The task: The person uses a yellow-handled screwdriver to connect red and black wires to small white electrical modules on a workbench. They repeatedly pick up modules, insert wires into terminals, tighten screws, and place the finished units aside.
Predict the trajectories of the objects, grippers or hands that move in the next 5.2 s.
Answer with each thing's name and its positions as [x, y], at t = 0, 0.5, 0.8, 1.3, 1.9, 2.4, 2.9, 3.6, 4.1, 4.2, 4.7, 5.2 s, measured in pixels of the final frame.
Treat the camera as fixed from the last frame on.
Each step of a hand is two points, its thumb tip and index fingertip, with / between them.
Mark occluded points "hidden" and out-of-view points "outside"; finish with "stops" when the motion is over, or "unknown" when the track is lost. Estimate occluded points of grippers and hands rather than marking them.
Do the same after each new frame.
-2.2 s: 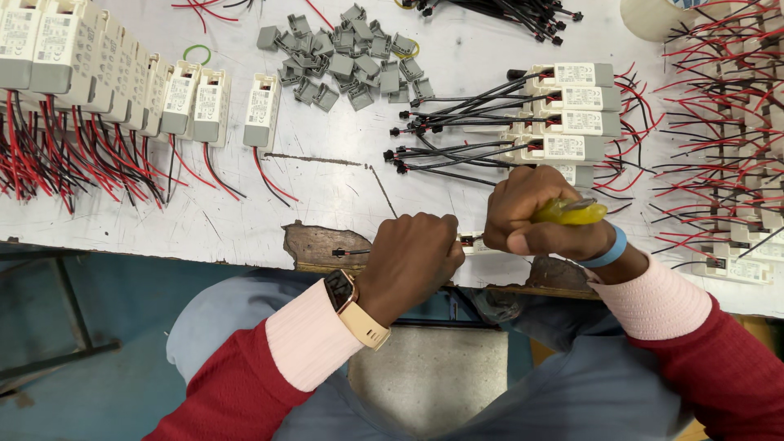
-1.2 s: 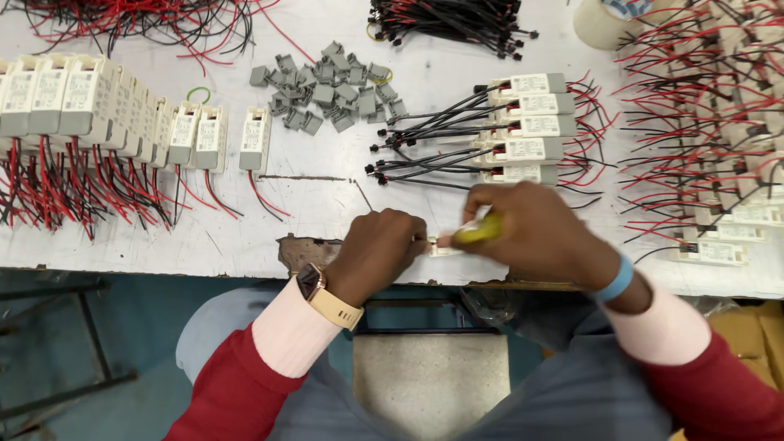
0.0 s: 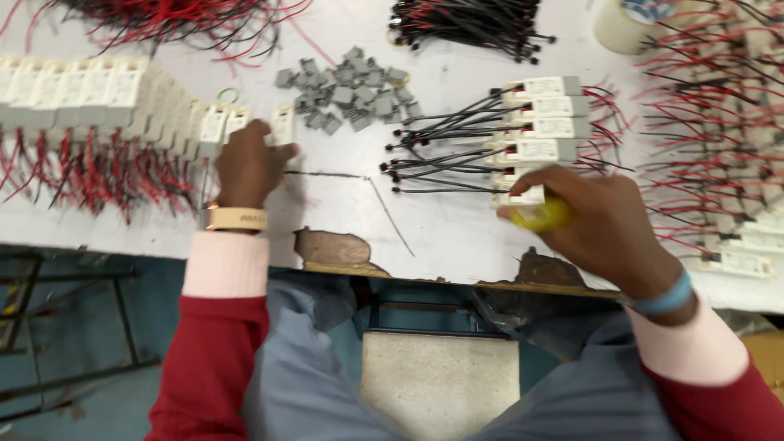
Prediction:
yellow-handled screwdriver: [557, 218] [600, 313] [589, 302] [489, 246] [515, 236] [516, 232] [543, 182] [508, 203] [528, 231] [528, 230] [551, 178] [516, 206]
white module with grey cap: [283, 126] [340, 221] [363, 221] [448, 224] [461, 228] [466, 230] [470, 230] [470, 230] [475, 239] [475, 240] [472, 234] [472, 234]
black connector cable: hidden hidden hidden hidden hidden [421, 168] [428, 169] [413, 185] [379, 236] [379, 239] [387, 242] [390, 243]
left hand: [297, 150]/[267, 131] [350, 226]/[322, 202] [345, 235]/[331, 211] [418, 133]/[417, 140] [477, 8]/[474, 29] [426, 176]/[431, 166] [435, 195]/[434, 194] [446, 187]/[446, 186] [434, 234]/[430, 231] [435, 237]/[430, 236] [440, 238]/[431, 241] [444, 239]/[430, 243]
right hand: [506, 218]/[525, 195] [617, 386]/[611, 366] [609, 366]/[590, 341] [461, 250]/[459, 229] [465, 252]/[476, 217] [477, 246]/[480, 217] [499, 168]/[486, 171] [462, 203]/[463, 211] [491, 254]/[476, 228] [490, 254]/[476, 228] [565, 152]/[564, 194] [561, 203]/[541, 226]

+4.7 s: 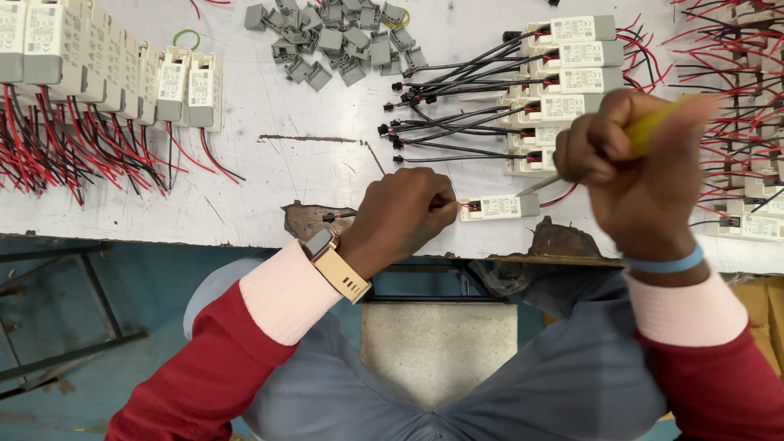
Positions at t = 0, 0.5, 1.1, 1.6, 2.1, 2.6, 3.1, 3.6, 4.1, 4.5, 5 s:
yellow-handled screwdriver: [610, 147] [568, 185] [575, 197] [566, 191] [558, 186] [567, 179] [572, 167] [567, 184] [588, 167] [569, 223] [644, 161]
white module with grey cap: [499, 207] [499, 207] [499, 207] [499, 207] [499, 207] [499, 207] [499, 207] [499, 207] [499, 207] [497, 218] [564, 142]
black connector cable: [392, 213] [395, 214] [397, 210] [397, 211] [399, 210] [398, 209] [399, 209] [400, 209] [395, 206] [398, 198] [451, 136]
left hand: [453, 209]/[441, 212] [457, 209]/[440, 213] [457, 210]/[443, 210] [457, 210]/[442, 210] [461, 212]/[445, 211] [460, 213]/[446, 211] [461, 215]/[444, 212] [459, 215]/[444, 215] [453, 211]/[441, 213] [457, 214]/[443, 211] [390, 139]/[384, 115]
right hand: [643, 116]/[618, 166] [650, 192]/[589, 206] [561, 176]/[576, 209] [547, 170]/[573, 203] [511, 168]/[550, 203] [521, 157]/[554, 196] [530, 143]/[561, 187] [517, 162]/[546, 206] [508, 177]/[539, 207] [517, 237]/[521, 208] [572, 159]/[600, 121]

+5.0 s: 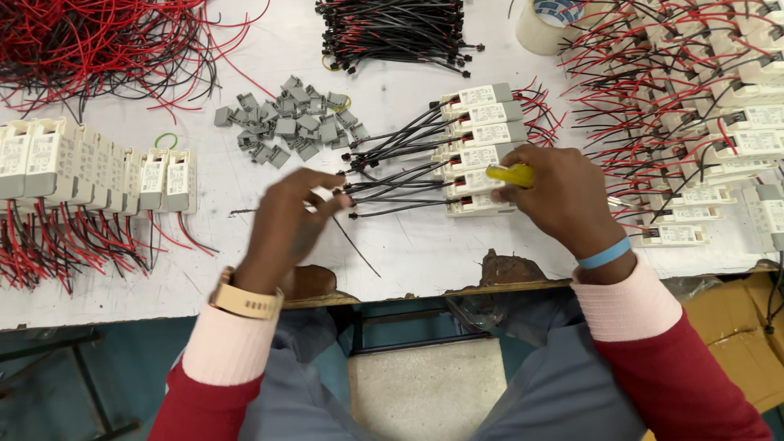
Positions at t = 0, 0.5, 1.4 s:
yellow-handled screwdriver: [549, 187] [505, 215] [470, 262]
white module with grey cap: [180, 181] [170, 169] [225, 194]
white module with grey cap: [153, 179] [129, 171] [241, 231]
left hand: [342, 199]/[335, 181] [191, 175]/[163, 151] [209, 212]/[206, 142]
right hand: [495, 194]/[509, 162] [456, 220]/[470, 203] [430, 280]/[421, 262]

